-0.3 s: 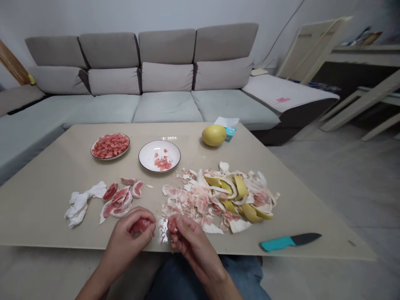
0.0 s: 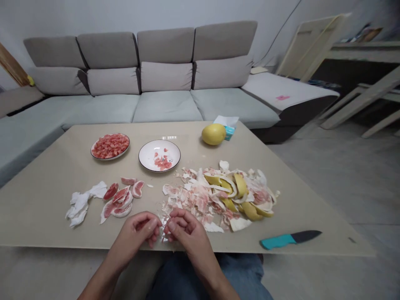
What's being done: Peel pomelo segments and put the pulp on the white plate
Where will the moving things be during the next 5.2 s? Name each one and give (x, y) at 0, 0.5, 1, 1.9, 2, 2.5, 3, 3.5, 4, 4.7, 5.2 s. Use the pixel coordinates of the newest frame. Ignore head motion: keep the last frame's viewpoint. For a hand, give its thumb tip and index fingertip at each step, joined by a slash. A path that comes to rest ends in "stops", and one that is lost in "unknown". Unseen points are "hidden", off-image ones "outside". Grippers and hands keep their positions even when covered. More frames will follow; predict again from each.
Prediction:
pink pomelo segment: (145, 227) (159, 228) (163, 231) (157, 225) (157, 224) (160, 228) (153, 227) (155, 223) (154, 223) (146, 220) (146, 220)
left hand: (160, 219)/(162, 228) (170, 226)/(171, 225) (166, 219)/(172, 231) (165, 221)/(166, 217) (165, 221)/(163, 218) (166, 220)/(165, 222) (156, 213)/(157, 211) (166, 222)/(166, 219) (165, 220)/(169, 221) (164, 218)/(160, 221) (159, 208)/(160, 221)
right hand: (169, 222)/(169, 219) (167, 226)/(168, 217) (171, 223)/(170, 210) (168, 224)/(169, 217) (166, 226)/(168, 211) (168, 221)/(167, 224) (173, 218)/(170, 218) (171, 225)/(170, 204) (172, 225)/(169, 203) (172, 218)/(169, 211) (174, 168)/(168, 164)

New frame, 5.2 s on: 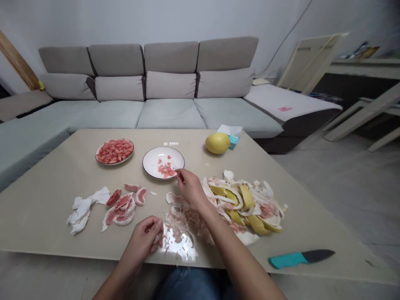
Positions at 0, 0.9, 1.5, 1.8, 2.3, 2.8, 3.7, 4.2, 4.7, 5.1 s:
pink pomelo segment: (150, 230) (155, 238) (165, 244) (164, 246) (164, 237) (151, 191) (162, 234) (155, 213) (163, 183) (167, 169)
left hand: (164, 218)/(164, 232) (169, 234)/(167, 229) (174, 243)/(175, 234) (172, 243)/(175, 236) (171, 235)/(171, 231) (165, 189)/(161, 189) (167, 241)/(166, 215) (166, 207)/(168, 203) unknown
right hand: (179, 176)/(173, 172) (180, 240)/(173, 233) (187, 248)/(180, 252) (188, 249)/(181, 255) (199, 227)/(191, 222) (192, 225)/(185, 216) (175, 238)/(173, 226) (182, 227)/(178, 221) (181, 180)/(177, 179) (174, 170)/(173, 170)

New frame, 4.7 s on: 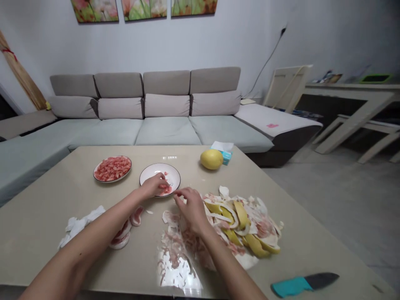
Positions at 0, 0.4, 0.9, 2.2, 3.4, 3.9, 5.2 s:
pink pomelo segment: (159, 201) (163, 186) (165, 189) (158, 184) (157, 249) (152, 246) (154, 249)
right hand: (176, 198)/(172, 197) (170, 188)/(169, 187) (172, 188)/(170, 190) (192, 202)/(190, 212) (172, 255)/(167, 262) (175, 257)/(166, 256) (165, 255)/(161, 261)

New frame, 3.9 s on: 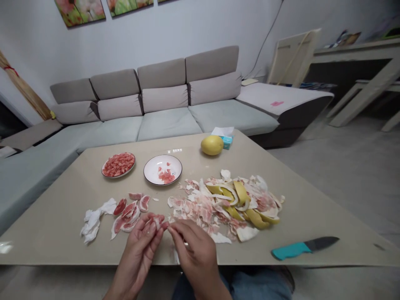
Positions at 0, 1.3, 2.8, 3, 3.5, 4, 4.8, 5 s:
left hand: (156, 224)/(152, 215) (159, 227)/(155, 220) (151, 221)/(148, 212) (155, 220)/(151, 212) (157, 221)/(153, 213) (157, 223)/(155, 213) (158, 228)/(159, 221) (157, 226)/(156, 219)
right hand: (177, 229)/(168, 229) (168, 228)/(164, 233) (180, 212)/(173, 208) (178, 212)/(171, 211) (179, 215)/(172, 220) (188, 206)/(181, 195) (163, 231)/(159, 232) (158, 236)/(158, 230)

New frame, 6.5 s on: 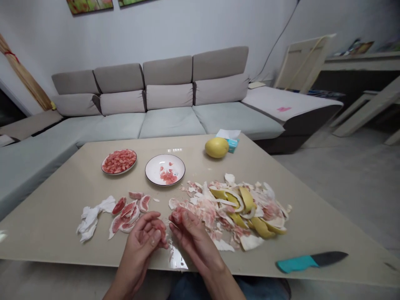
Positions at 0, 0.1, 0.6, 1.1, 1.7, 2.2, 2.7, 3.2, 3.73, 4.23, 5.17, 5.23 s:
pink pomelo segment: (158, 227) (157, 229) (158, 227) (165, 226) (165, 230) (168, 226) (168, 227) (169, 225) (166, 225) (169, 225) (166, 223) (166, 223)
left hand: (160, 228)/(159, 216) (160, 227)/(162, 217) (170, 228)/(169, 220) (170, 233)/(169, 227) (169, 231)/(170, 228) (166, 227)/(169, 232) (171, 230)/(167, 225) (171, 227)/(172, 225) (167, 228)/(165, 224) (172, 225)/(172, 224) (170, 221)/(169, 216) (171, 222)/(169, 216)
right hand: (182, 212)/(177, 213) (182, 213)/(177, 213) (169, 225)/(171, 215) (170, 228)/(168, 227) (171, 230)/(171, 231) (176, 226)/(167, 215) (169, 230)/(169, 227) (170, 230)/(171, 228) (171, 229)/(171, 228) (175, 232)/(172, 230) (173, 220)/(171, 217) (173, 220)/(171, 218)

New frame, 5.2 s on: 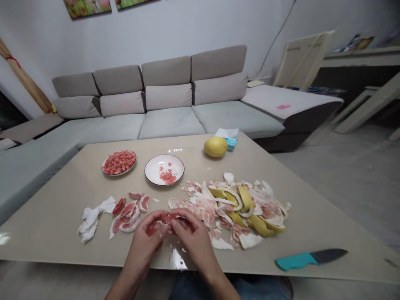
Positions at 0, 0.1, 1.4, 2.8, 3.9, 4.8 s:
pink pomelo segment: (164, 223) (164, 223) (171, 222) (153, 222) (149, 218) (161, 229)
left hand: (168, 220)/(168, 215) (169, 222)/(167, 215) (167, 223)/(171, 224) (167, 222)/(168, 227) (166, 216)/(163, 222) (162, 215)/(167, 217)
right hand: (171, 219)/(169, 216) (170, 219)/(169, 217) (175, 215)/(170, 213) (172, 224)/(171, 224) (177, 224)/(173, 226) (170, 158)/(170, 158)

